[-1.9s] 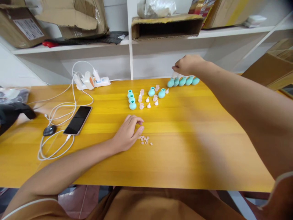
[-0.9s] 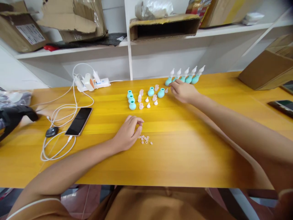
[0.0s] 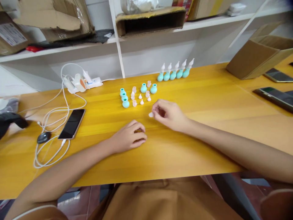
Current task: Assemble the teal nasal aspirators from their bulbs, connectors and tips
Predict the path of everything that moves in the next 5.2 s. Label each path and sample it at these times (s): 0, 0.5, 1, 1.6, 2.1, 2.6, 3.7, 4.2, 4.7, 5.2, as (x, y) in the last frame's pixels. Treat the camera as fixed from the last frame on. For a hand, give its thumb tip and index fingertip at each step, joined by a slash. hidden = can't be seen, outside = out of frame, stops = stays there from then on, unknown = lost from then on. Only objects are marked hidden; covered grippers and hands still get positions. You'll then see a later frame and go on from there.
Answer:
white pointed tip: (151, 114) (149, 121) (145, 124) (144, 129) (144, 132) (143, 135) (144, 137) (144, 137) (148, 127) (136, 126)
small clear ring: hidden hidden (140, 131) (141, 131) (141, 134) (142, 137) hidden hidden hidden hidden
left hand: (145, 141)/(146, 141) (144, 137)/(143, 137) (141, 131)/(138, 130) (142, 133)/(138, 132) (143, 137)/(139, 134) (144, 140)/(139, 135) (145, 144)/(140, 139) (143, 142)/(140, 139) (144, 140)/(142, 127) (138, 128)/(139, 125)
right hand: (153, 114)/(155, 114) (150, 122)/(151, 120) (150, 123)/(148, 122) (150, 129)/(149, 127) (149, 132)/(150, 130) (150, 136)/(150, 132) (149, 140)/(151, 136) (150, 140)/(150, 135) (150, 126)/(151, 124) (148, 120)/(150, 124)

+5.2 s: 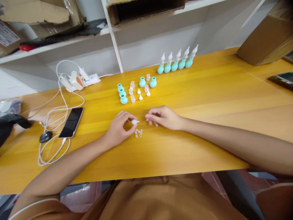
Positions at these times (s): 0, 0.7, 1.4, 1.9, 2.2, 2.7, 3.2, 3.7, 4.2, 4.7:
clear plastic connector: (133, 99) (133, 99) (140, 111) (147, 122) (146, 123) (146, 126) (144, 130) (144, 130) (144, 132) (144, 134)
left hand: (137, 125)/(136, 121) (133, 126)/(137, 122) (141, 133)/(144, 129) (139, 137)/(143, 131) (138, 137)/(140, 137) (138, 132)/(139, 131) (140, 133)/(140, 131) (141, 135)/(139, 132) (142, 137)/(139, 134) (142, 138)/(139, 134)
right hand: (146, 116)/(149, 120) (141, 99)/(131, 98) (142, 107)/(143, 107) (145, 126)/(146, 124) (145, 128)/(145, 125) (144, 132)/(144, 130) (142, 137)/(143, 135) (142, 137)/(142, 134) (144, 138)/(142, 136) (144, 140)/(143, 138)

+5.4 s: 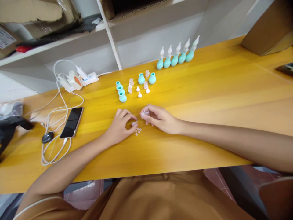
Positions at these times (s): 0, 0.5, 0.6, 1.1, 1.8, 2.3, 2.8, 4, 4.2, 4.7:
white pointed tip: (134, 123) (126, 116) (125, 117) (134, 118) (138, 121) (139, 124) (140, 127) (137, 122) (140, 111) (152, 108)
clear plastic connector: (145, 114) (143, 115) (143, 115) (141, 121) (142, 122) (143, 124) (144, 127) (143, 122) (144, 115) (145, 112)
teal bulb: (123, 98) (123, 98) (123, 98) (123, 98) (123, 98) (123, 98) (123, 98) (123, 98) (119, 106) (129, 117)
left hand: (137, 124)/(136, 121) (128, 115)/(131, 114) (128, 115)/(129, 114) (133, 118)/(129, 116) (136, 123)/(131, 121) (138, 127)/(133, 126) (140, 130)/(135, 130) (123, 108)/(124, 98) (122, 108)/(121, 102) (127, 122)/(132, 114)
right hand: (142, 116)/(142, 117) (142, 119)/(141, 121) (143, 118)/(141, 121) (141, 127)/(141, 121) (141, 126)/(145, 122) (143, 127)/(146, 126) (144, 130)/(146, 128) (141, 124)/(140, 121) (143, 116)/(140, 117) (144, 115)/(146, 110)

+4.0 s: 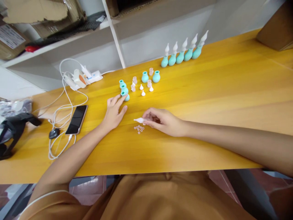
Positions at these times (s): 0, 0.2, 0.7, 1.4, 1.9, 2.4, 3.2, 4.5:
white pointed tip: (140, 120) (143, 110) (155, 107) (155, 114) (154, 121) (153, 123) (156, 119) (158, 98)
clear plastic connector: (146, 121) (147, 114) (148, 111) (148, 114) (147, 120) (146, 123) (149, 122) (153, 103)
teal bulb: (126, 97) (122, 104) (132, 116) (135, 118) (135, 120) (135, 121) (137, 123) (142, 109)
left hand: (126, 106)/(127, 96) (125, 107)/(124, 101) (130, 121)/(135, 112) (138, 125)/(137, 115) (134, 123)/(137, 117) (132, 125)/(136, 117) (137, 131)/(136, 118) (138, 125)/(134, 110)
right hand: (144, 122)/(143, 120) (145, 114)/(143, 115) (147, 114)/(149, 109) (147, 120)/(153, 116) (151, 126)/(151, 126) (150, 128)/(150, 128) (151, 126)/(150, 122) (160, 87)/(167, 102)

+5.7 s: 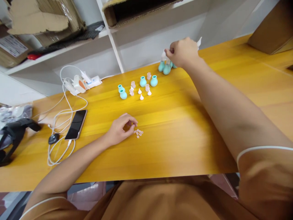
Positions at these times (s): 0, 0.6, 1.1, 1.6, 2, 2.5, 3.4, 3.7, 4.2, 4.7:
white pointed tip: (149, 93) (149, 93) (149, 93) (149, 93) (149, 93) (150, 92) (142, 115) (138, 122) (137, 128) (137, 131)
left hand: (134, 126)/(136, 125) (133, 125)/(136, 126) (132, 126)/(138, 129) (136, 132)/(141, 132) (137, 136)/(142, 133) (140, 137)/(145, 132) (139, 128)/(138, 124) (136, 128)/(130, 122) (139, 134)/(133, 127) (139, 138)/(133, 130)
right hand: (167, 51)/(173, 55) (165, 52)/(172, 56) (168, 42)/(171, 48) (149, 86)/(158, 83) (148, 92)/(156, 89) (147, 91)/(155, 86) (143, 113)/(146, 115) (140, 118)/(142, 122) (140, 124)/(143, 126) (139, 128)/(142, 130)

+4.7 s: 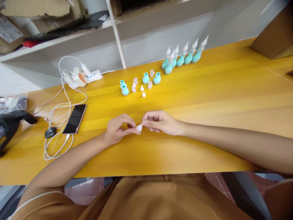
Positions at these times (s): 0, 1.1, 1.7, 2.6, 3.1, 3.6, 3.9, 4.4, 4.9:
white pointed tip: (139, 128) (138, 130) (141, 131) (146, 114) (148, 112) stops
clear plastic connector: (150, 85) (150, 85) (150, 85) (150, 85) (150, 85) (150, 85) (151, 85) (159, 90) (160, 91)
left hand: (140, 135)/(135, 127) (140, 140)/(137, 128) (141, 138)/(140, 129) (133, 118)/(136, 118) (134, 119)/(137, 119) (135, 120)/(137, 120) (139, 132)/(143, 129) (139, 134)/(141, 132) (140, 132)/(143, 132)
right hand: (141, 124)/(143, 127) (141, 125)/(143, 131) (141, 126)/(146, 135) (145, 112)/(150, 117) (149, 107)/(153, 109) (158, 95)/(147, 84) (156, 93)/(147, 87) (154, 92)/(155, 87) (155, 91)/(154, 87)

